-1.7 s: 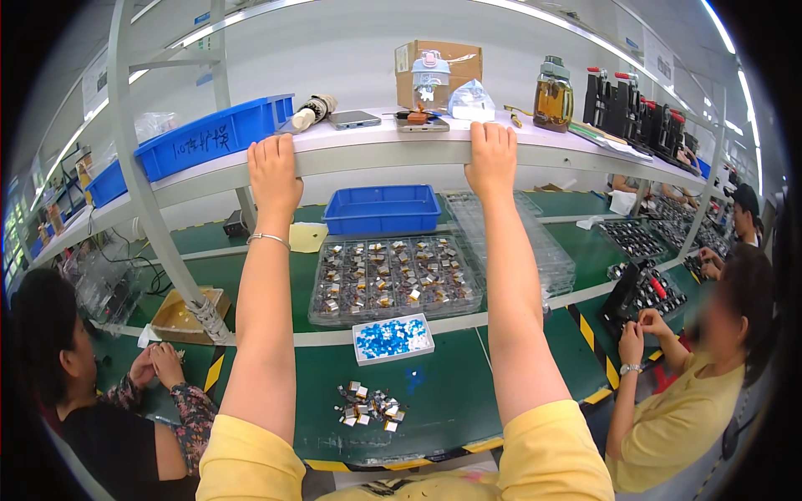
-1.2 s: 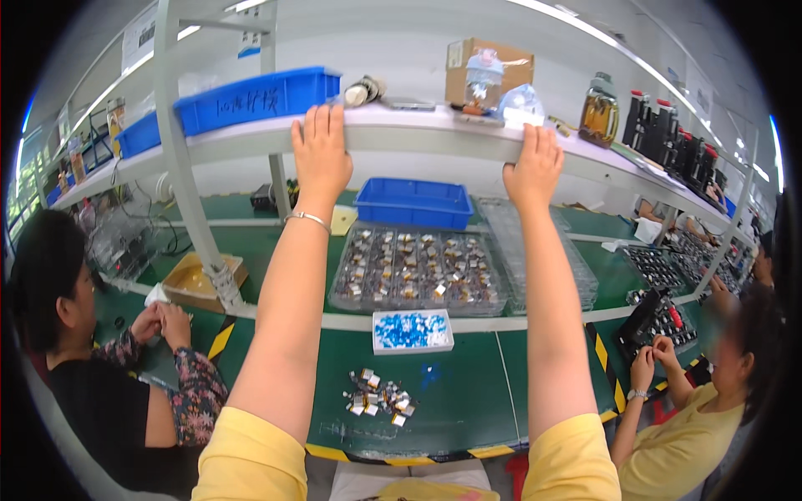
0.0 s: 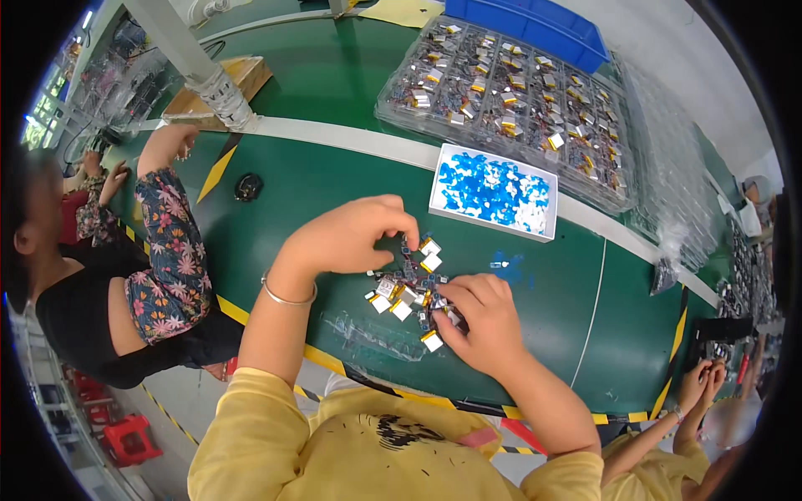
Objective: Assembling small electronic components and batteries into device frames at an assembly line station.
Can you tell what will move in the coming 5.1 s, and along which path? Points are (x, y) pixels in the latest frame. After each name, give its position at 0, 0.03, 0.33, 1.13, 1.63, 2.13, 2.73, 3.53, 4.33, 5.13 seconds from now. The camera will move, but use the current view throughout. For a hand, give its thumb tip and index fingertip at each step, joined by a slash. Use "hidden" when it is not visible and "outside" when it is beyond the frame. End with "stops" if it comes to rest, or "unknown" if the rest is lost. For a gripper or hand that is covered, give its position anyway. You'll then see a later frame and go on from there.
small circuit board with wired battery: (420, 249) (420, 249) (420, 246) (473, 285) (473, 299) (470, 296) (475, 288) (517, 286) (509, 299) (507, 297)
round black watch case: (248, 188) (248, 188) (248, 188) (248, 188) (248, 188) (248, 188) (248, 188) hidden (481, 281) (479, 283)
left hand: (394, 259)/(406, 250) (393, 260)/(405, 252) (404, 238)/(387, 234) (474, 290)/(482, 276) (479, 297)/(484, 294) (483, 294)/(488, 287) (479, 287)/(489, 280) (261, 176)/(246, 168) (479, 289)/(504, 258) (479, 288)/(497, 268)
right hand: (446, 315)/(449, 293) (444, 314)/(447, 293) (450, 313)/(448, 296) (497, 291)/(499, 279) (497, 289)/(500, 277) (507, 284)/(509, 276) (565, 234)/(562, 210) (517, 284)/(519, 279) (504, 301)/(509, 294) (500, 299)/(503, 291)

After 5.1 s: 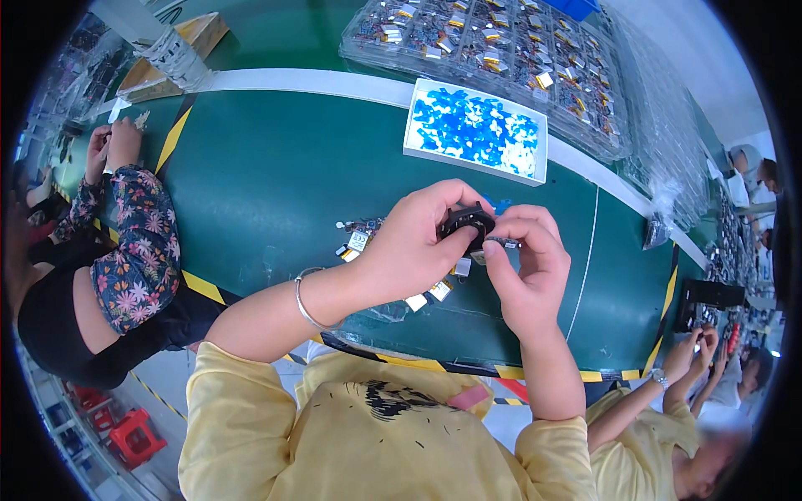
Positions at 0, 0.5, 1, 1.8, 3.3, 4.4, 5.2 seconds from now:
small circuit board with wired battery: (499, 245) (502, 240) (502, 236) (520, 233) (484, 213) (470, 201) (514, 227)
round black watch case: (466, 229) (469, 231) (465, 227) (484, 232) (468, 260) (454, 251) (488, 247)
left hand: (466, 236)/(486, 213) (464, 236)/(492, 217) (469, 225)/(485, 215) (467, 253)/(503, 222) (481, 237)/(488, 230) (473, 216)/(470, 214) (473, 248)/(498, 219)
right hand: (490, 247)/(494, 238) (493, 243)/(495, 235) (484, 238)/(495, 224) (486, 233)/(492, 213) (491, 253)/(502, 247) (519, 235)/(520, 223) (506, 247)/(513, 240)

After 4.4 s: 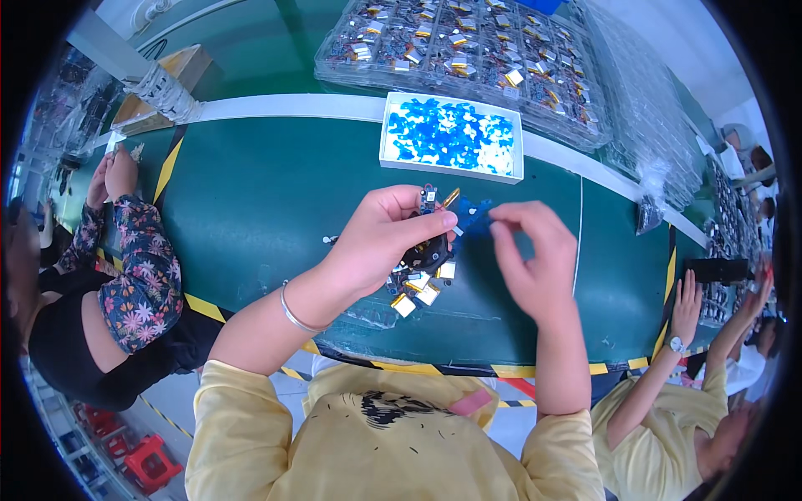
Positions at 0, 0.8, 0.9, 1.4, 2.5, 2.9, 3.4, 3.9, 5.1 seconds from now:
small circuit board with wired battery: (436, 202) (484, 222) (484, 223) (490, 215) (493, 214) (485, 220) (579, 174) (634, 225) (634, 225)
round black watch case: (425, 250) (459, 243) (459, 243) (458, 239) (450, 217) (447, 234) (582, 203) (635, 247) (635, 247)
left hand: (449, 217)/(447, 216) (452, 248)/(475, 218) (455, 253)/(478, 220) (452, 259)/(477, 215) (449, 243)/(485, 195) (452, 245)/(479, 203) (412, 202)/(415, 182) (438, 249)/(436, 236) (451, 241)/(461, 247)
right hand: (499, 232)/(498, 220) (486, 245)/(490, 236) (483, 247)/(490, 238) (477, 237)/(487, 219) (467, 233)/(449, 228) (464, 242)/(445, 237) (589, 204)/(590, 189) (557, 201)/(557, 186) (475, 227)/(473, 220)

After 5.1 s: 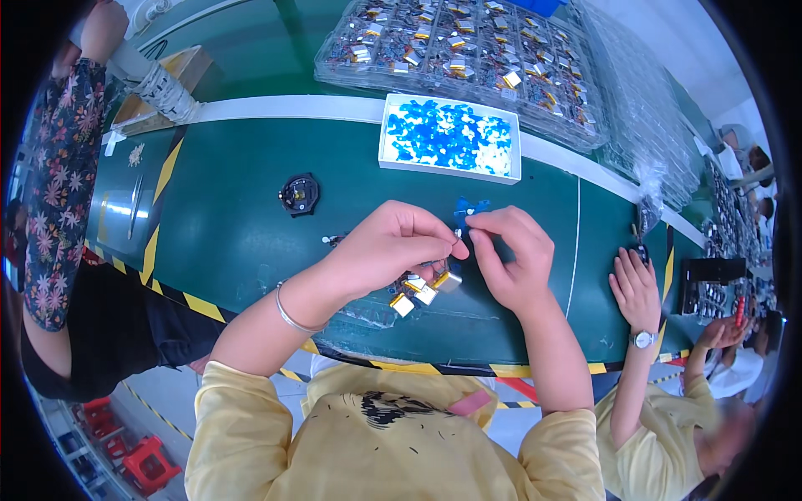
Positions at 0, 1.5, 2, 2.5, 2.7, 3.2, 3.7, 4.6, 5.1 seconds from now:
small circuit board with wired battery: (442, 268) (440, 244) (493, 220) (504, 238) (495, 247) (490, 251) (496, 251) (505, 241) (498, 225)
round black watch case: (299, 194) (299, 194) (305, 188) (426, 221) (435, 233) (446, 244) (455, 244) stops
left hand: (450, 248)/(461, 254) (443, 223)/(454, 195) (307, 197)/(301, 167) (432, 243)/(443, 200) (442, 255)/(462, 205) (451, 267)/(479, 207) (453, 263)/(478, 206) (459, 244)/(475, 199) (449, 227)/(471, 205)
right hand: (474, 234)/(472, 227) (445, 253)/(453, 218) (483, 222)/(481, 212) (486, 240)/(488, 231) (480, 248)/(480, 238) (472, 250)/(477, 242) (467, 246)/(485, 242) (474, 239)/(472, 216) (492, 237)/(483, 216)

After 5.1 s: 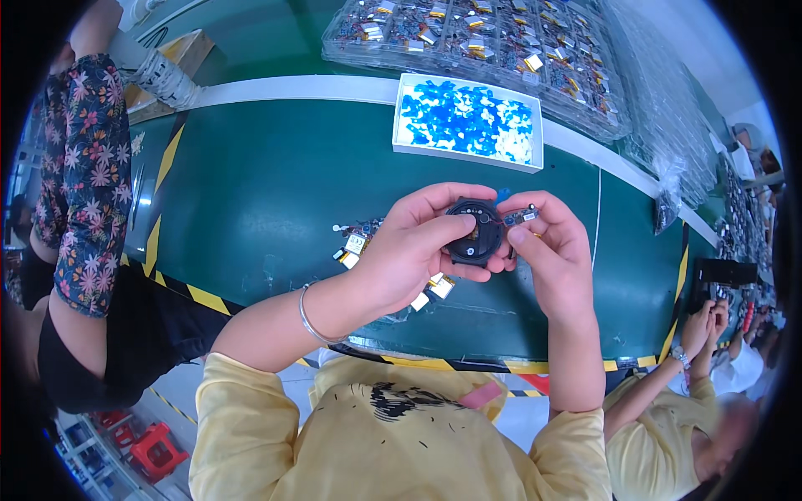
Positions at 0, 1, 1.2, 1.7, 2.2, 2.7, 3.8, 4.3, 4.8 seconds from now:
small circuit board with wired battery: (519, 218) (504, 222) (500, 216) (475, 202) (471, 198) (462, 195) (503, 211) (508, 212) (514, 225)
round black watch case: (472, 232) (462, 251) (463, 259) (467, 252) (462, 252) (452, 250) (475, 241) stops
left hand: (467, 218)/(491, 195) (488, 251)/(486, 243) (486, 234)/(485, 242) (481, 222)/(489, 220) (477, 222)/(484, 211) (475, 214)/(473, 213) (473, 237)/(492, 206) (475, 250)/(494, 206) (471, 246)/(501, 204)
right hand: (513, 231)/(503, 208) (506, 238)/(516, 191) (507, 239)/(518, 198) (502, 242)/(501, 224) (494, 248)/(498, 237) (512, 233)/(507, 230) (501, 237)/(508, 226) (499, 234)/(505, 227) (489, 234)/(480, 230)

